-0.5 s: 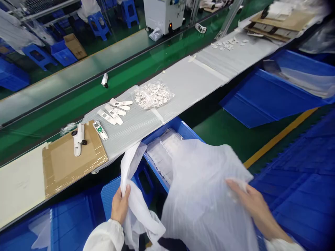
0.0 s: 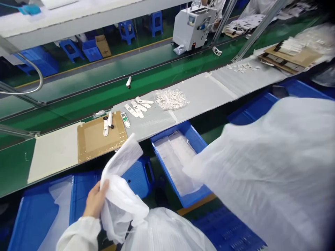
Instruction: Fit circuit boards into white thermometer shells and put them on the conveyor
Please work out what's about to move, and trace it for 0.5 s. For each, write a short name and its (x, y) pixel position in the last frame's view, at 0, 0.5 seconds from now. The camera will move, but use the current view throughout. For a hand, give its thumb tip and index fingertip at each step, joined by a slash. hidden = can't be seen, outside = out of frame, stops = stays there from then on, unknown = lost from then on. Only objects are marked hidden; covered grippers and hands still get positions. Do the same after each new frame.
white foam sheet: (119, 192) (64, 218)
wide white foam sheet: (170, 188) (107, 197)
left hand: (109, 181)/(107, 181) (54, 234)/(63, 217)

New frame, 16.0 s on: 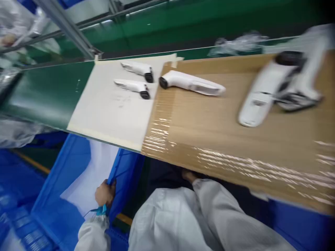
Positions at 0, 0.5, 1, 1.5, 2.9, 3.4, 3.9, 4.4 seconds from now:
blue plastic bin: (79, 187) (80, 165) stops
white thermometer body with circuit board: hidden outside outside outside (211, 7) outside (207, 64) (286, 42)
white thermometer cover shell: hidden outside outside outside outside outside outside (257, 106)
left hand: (114, 182)/(109, 185) (115, 176)/(110, 173) (236, 71)/(219, 84) (171, 57)/(175, 51) (209, 23)/(209, 40) (225, 12)/(216, 42) (224, 86)/(196, 118) (314, 79)/(262, 107)

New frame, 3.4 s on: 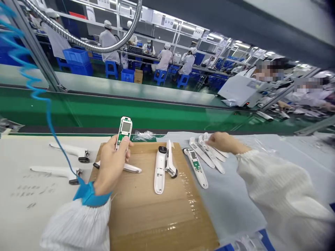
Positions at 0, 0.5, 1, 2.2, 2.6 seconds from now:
white thermometer body with circuit board: (124, 135) (112, 194) (142, 178) (153, 206) (132, 224)
white thermometer cover shell: (216, 146) (219, 149) (161, 174) (156, 192) (142, 203)
left hand: (130, 136)/(131, 144) (128, 193)/(121, 207) (162, 178)/(157, 184) (151, 212)/(145, 204) (163, 203)/(156, 182)
right hand: (203, 142)/(208, 145) (215, 146)/(216, 148) (168, 173)/(160, 160) (166, 168)/(157, 185) (160, 193)/(147, 193)

